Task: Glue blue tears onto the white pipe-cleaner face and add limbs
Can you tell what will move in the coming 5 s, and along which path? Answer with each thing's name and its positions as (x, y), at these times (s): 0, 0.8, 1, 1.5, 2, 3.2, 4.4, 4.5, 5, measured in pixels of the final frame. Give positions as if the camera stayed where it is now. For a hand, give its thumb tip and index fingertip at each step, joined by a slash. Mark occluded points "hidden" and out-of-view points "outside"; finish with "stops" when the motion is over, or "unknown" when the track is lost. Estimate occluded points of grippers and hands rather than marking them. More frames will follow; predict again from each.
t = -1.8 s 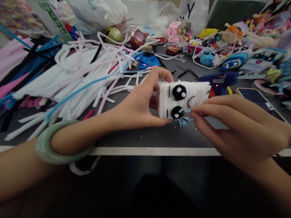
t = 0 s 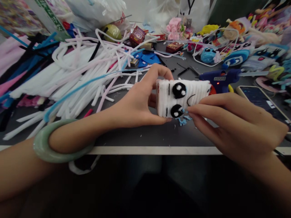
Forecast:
white pipe-cleaner face block: (183, 97) (183, 97) (183, 97) (183, 96) (182, 97) (183, 97) (182, 96) (181, 96) (174, 86)
small light-blue fuzz piece: (185, 110) (184, 111) (183, 110) (184, 110) (184, 110) (184, 110) (184, 108) (183, 107) (178, 95)
left hand: (171, 120)/(170, 85) (171, 120)/(169, 85) (172, 120)/(169, 84) (173, 117)/(170, 84) (173, 121)/(169, 84) (173, 120)/(169, 85) (172, 119)/(169, 83) (172, 119)/(167, 83) (169, 111)/(159, 76)
right hand: (195, 111)/(190, 111) (192, 112)/(189, 111) (192, 112)/(188, 112) (193, 111)/(189, 112) (195, 107)/(194, 113) (191, 113)/(189, 111) (207, 106)/(204, 110) (205, 115)/(202, 115) (198, 124)/(194, 129)

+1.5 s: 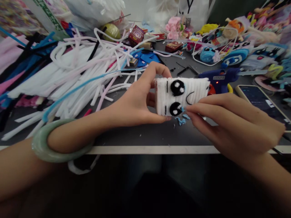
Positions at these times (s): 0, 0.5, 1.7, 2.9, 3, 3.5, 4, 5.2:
white pipe-cleaner face block: (182, 96) (182, 96) (182, 96) (181, 95) (180, 95) (173, 86) (173, 86) (181, 95)
small light-blue fuzz piece: (183, 109) (183, 109) (183, 110) (183, 107) (183, 107) (177, 94) (178, 94) (182, 108)
small light-blue fuzz piece: hidden hidden hidden hidden hidden hidden (193, 116) (185, 105)
left hand: (172, 117)/(169, 83) (173, 120)/(168, 84) (172, 120)/(169, 84) (171, 119)/(168, 83) (171, 118)/(166, 82) (169, 110)/(158, 75) (169, 111)/(159, 76) (169, 119)/(169, 83)
right hand: (192, 111)/(188, 111) (194, 107)/(193, 113) (190, 112)/(188, 110) (206, 105)/(203, 109) (204, 114)/(201, 114) (197, 123)/(193, 128) (205, 121)/(196, 126) (192, 107)/(189, 107)

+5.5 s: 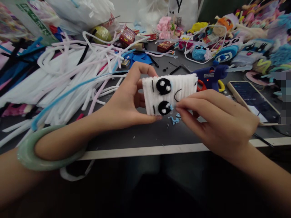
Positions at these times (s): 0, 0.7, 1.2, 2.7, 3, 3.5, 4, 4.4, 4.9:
right hand: (181, 106)/(178, 107) (178, 108)/(175, 111) (184, 107)/(178, 108) (178, 111)/(175, 112) (178, 115)/(174, 112) (179, 113)/(175, 111) (179, 115)/(172, 110) (179, 112)/(175, 106) (178, 112)/(172, 107)

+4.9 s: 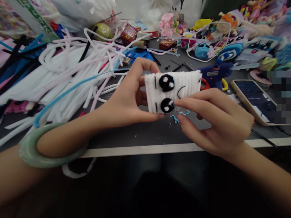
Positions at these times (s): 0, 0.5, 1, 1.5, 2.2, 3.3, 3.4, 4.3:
right hand: (182, 111)/(176, 105) (184, 104)/(181, 103) (182, 103)/(180, 107) (182, 104)/(178, 108) (184, 106)/(178, 107) (187, 107)/(181, 105) (187, 105)/(182, 102) (185, 102)/(180, 107)

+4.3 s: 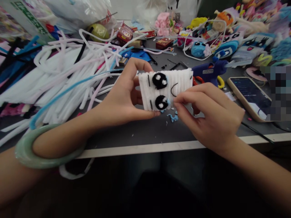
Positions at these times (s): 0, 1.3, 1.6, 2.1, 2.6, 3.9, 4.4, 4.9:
right hand: (179, 100)/(174, 105) (178, 106)/(171, 106) (181, 116)/(171, 110) (179, 114)/(169, 109) (181, 113)/(169, 108) (183, 108)/(172, 106) (181, 112)/(171, 107) (180, 113)/(170, 109)

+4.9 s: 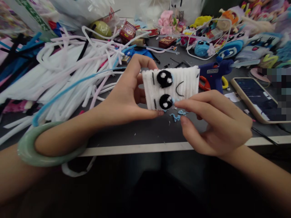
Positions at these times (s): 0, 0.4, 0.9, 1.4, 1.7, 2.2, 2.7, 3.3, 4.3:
white pipe-cleaner face block: (170, 88) (170, 87) (170, 87) (170, 87) (169, 87) (172, 91) (171, 91) (172, 93) (167, 99)
small light-blue fuzz piece: (174, 100) (173, 100) (173, 100) (172, 100) (173, 100) (174, 104) (174, 103) (174, 104) (168, 110)
left hand: (163, 116)/(155, 77) (163, 115)/(154, 75) (163, 114)/(154, 76) (164, 114)/(154, 76) (164, 114)/(155, 77) (165, 116)/(157, 79) (163, 115)/(156, 77) (166, 116)/(157, 79) (155, 113)/(168, 80)
right hand: (185, 114)/(175, 109) (187, 111)/(176, 108) (186, 111)/(174, 108) (182, 112)/(173, 104) (184, 107)/(177, 102) (177, 105)/(175, 105) (180, 104)/(180, 104) (180, 104)/(176, 105) (171, 110)/(172, 109)

